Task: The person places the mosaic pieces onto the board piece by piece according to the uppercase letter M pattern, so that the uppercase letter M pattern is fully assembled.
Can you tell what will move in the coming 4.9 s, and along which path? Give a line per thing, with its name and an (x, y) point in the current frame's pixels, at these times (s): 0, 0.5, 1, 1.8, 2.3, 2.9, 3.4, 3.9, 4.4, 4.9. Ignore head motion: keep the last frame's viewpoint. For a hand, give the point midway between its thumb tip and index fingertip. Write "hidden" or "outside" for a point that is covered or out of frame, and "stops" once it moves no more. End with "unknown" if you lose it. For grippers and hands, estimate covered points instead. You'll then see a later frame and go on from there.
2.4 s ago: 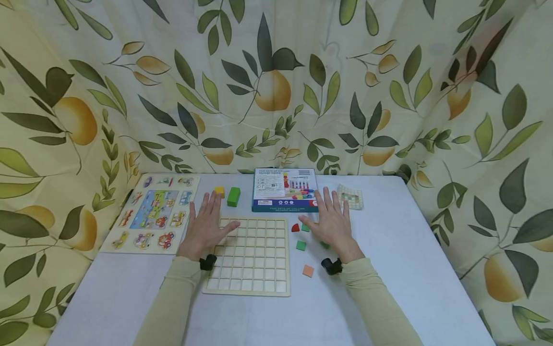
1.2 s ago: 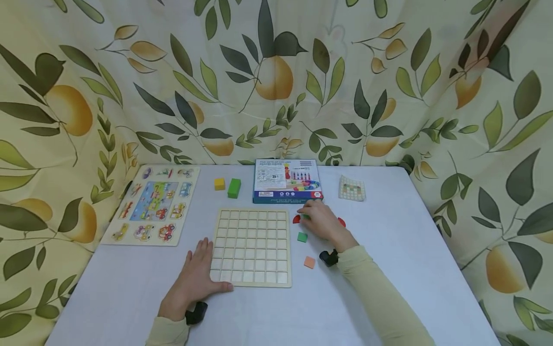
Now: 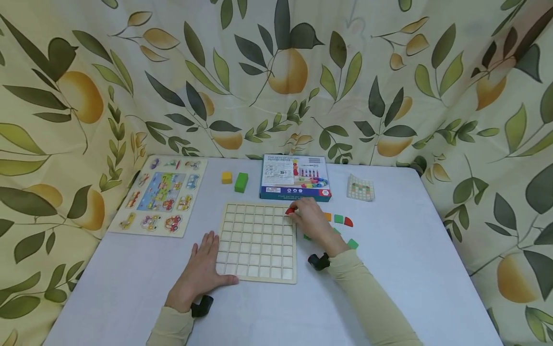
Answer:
red quarter-circle tile: (290, 210) (260, 220) (243, 226) (238, 227) stops
green square tile: (314, 217) (314, 217) (314, 217) (314, 217) (314, 217) (314, 217) (314, 217) (312, 216) (302, 214) (292, 214)
right hand: (298, 212) (270, 221) (253, 226) (251, 223) (288, 214) (323, 215) (323, 217) (321, 216) (310, 215) (300, 215)

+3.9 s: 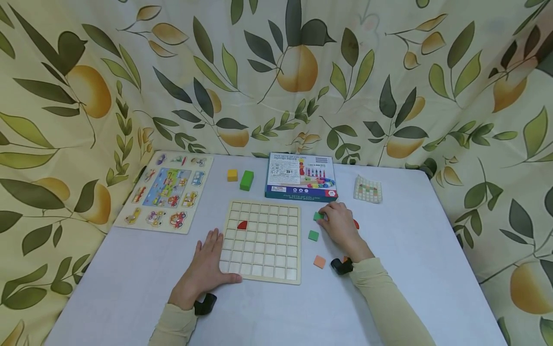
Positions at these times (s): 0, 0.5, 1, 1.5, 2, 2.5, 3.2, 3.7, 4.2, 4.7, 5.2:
green square tile: (318, 216) (307, 214) (298, 215) (291, 215) (275, 220) (258, 223) (252, 225) stops
right hand: (327, 217) (316, 216) (306, 216) (299, 216) (283, 220) (268, 223) (262, 225) (262, 226) (262, 224) (272, 219) (298, 215)

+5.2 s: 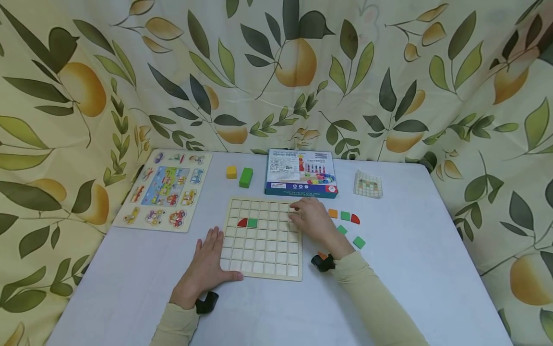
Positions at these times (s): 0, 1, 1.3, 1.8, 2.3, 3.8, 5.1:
orange square tile: (333, 213) (333, 213) (333, 213) (332, 213) (332, 213) (321, 212) (290, 214)
right hand: (298, 211) (334, 212) (339, 213) (343, 214) (343, 214) (330, 214) (299, 216)

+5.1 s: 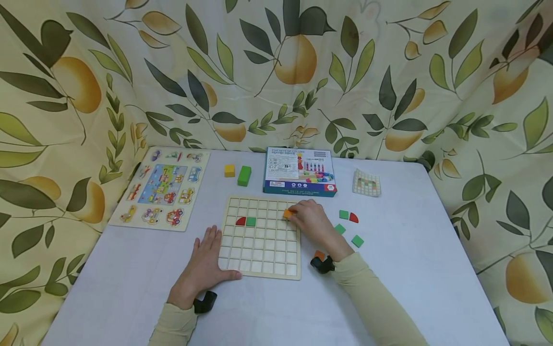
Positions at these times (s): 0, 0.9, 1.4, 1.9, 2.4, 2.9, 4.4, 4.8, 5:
orange square tile: (289, 213) (266, 221) (262, 221) stops
right hand: (298, 215) (276, 221) (271, 222) (270, 222) (271, 222) (285, 219) (345, 211) (351, 214) (351, 215)

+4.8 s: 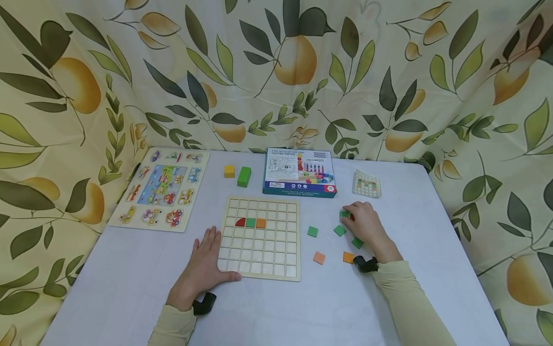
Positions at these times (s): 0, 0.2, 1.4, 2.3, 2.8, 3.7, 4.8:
green square tile: (344, 213) (344, 213) (326, 211) (297, 218) (286, 221) (272, 223) (271, 224)
right hand: (351, 215) (351, 216) (335, 212) (305, 219) (294, 222) (280, 225) (279, 224)

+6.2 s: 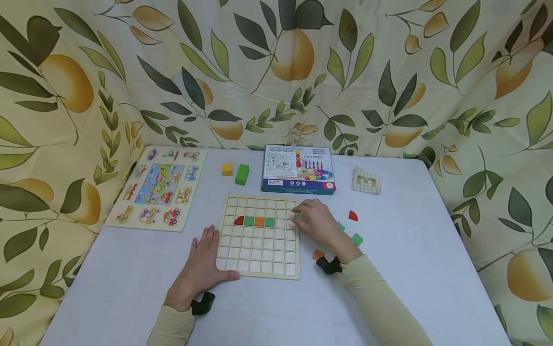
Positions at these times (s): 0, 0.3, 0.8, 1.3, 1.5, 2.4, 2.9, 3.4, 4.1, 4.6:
red quarter-circle tile: (353, 215) (353, 215) (353, 215) (353, 215) (353, 215) (353, 214) (350, 211) (340, 209) (324, 205) (307, 209)
right hand: (302, 216) (310, 213) (334, 212) (354, 212) (357, 212) (361, 216) (357, 213) (347, 211) (330, 208) (314, 211)

